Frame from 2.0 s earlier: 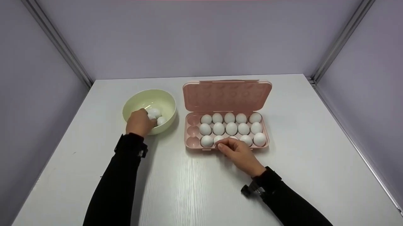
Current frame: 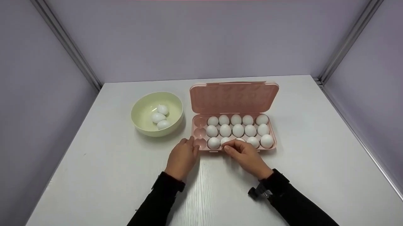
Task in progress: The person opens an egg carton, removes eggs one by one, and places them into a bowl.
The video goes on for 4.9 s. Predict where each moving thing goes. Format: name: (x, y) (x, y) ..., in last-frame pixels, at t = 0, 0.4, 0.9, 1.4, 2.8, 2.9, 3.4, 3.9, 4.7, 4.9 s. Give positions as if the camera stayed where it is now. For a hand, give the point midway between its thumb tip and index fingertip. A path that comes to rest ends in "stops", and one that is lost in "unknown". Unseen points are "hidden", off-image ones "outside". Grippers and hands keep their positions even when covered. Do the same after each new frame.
white egg: (213, 143) (213, 143) hidden hidden (209, 143) (208, 142) (199, 135) (155, 116) (157, 120) (157, 122)

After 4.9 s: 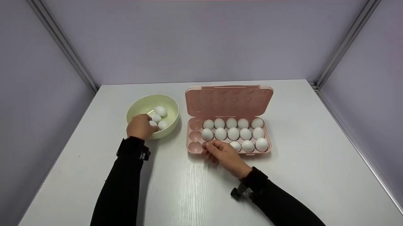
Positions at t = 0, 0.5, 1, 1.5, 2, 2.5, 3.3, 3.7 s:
left hand: (153, 124) (156, 127) (154, 123) (179, 126) (193, 146) stops
right hand: (203, 147) (204, 147) (203, 147) (203, 147) (202, 148) (201, 147) (205, 134) (205, 134)

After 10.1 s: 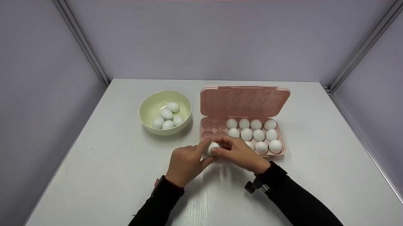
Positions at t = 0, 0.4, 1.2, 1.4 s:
white egg: (213, 149) (213, 152) (154, 113) (153, 113)
left hand: (212, 149) (216, 152) (155, 114) (153, 115)
right hand: (210, 148) (212, 150) (229, 144) (231, 144)

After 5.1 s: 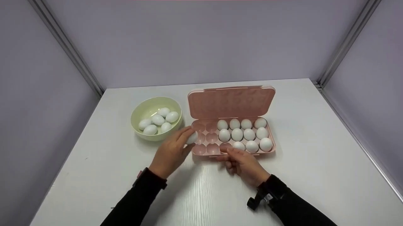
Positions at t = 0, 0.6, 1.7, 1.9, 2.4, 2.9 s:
white egg: (191, 137) (156, 125) (160, 127) (160, 128) hidden hidden
left hand: (193, 137) (158, 124) (162, 129) stops

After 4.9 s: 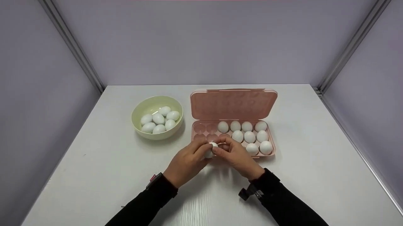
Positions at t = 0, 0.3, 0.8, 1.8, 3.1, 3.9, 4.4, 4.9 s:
white egg: (211, 149) (209, 151) (190, 139) (157, 126) (154, 127) stops
left hand: (210, 152) (209, 153) (190, 140) (157, 126) (160, 129) (176, 143) (195, 155) (195, 157)
right hand: (211, 147) (210, 148) (209, 149) (208, 158) (209, 158) (208, 157) (215, 145) (226, 124)

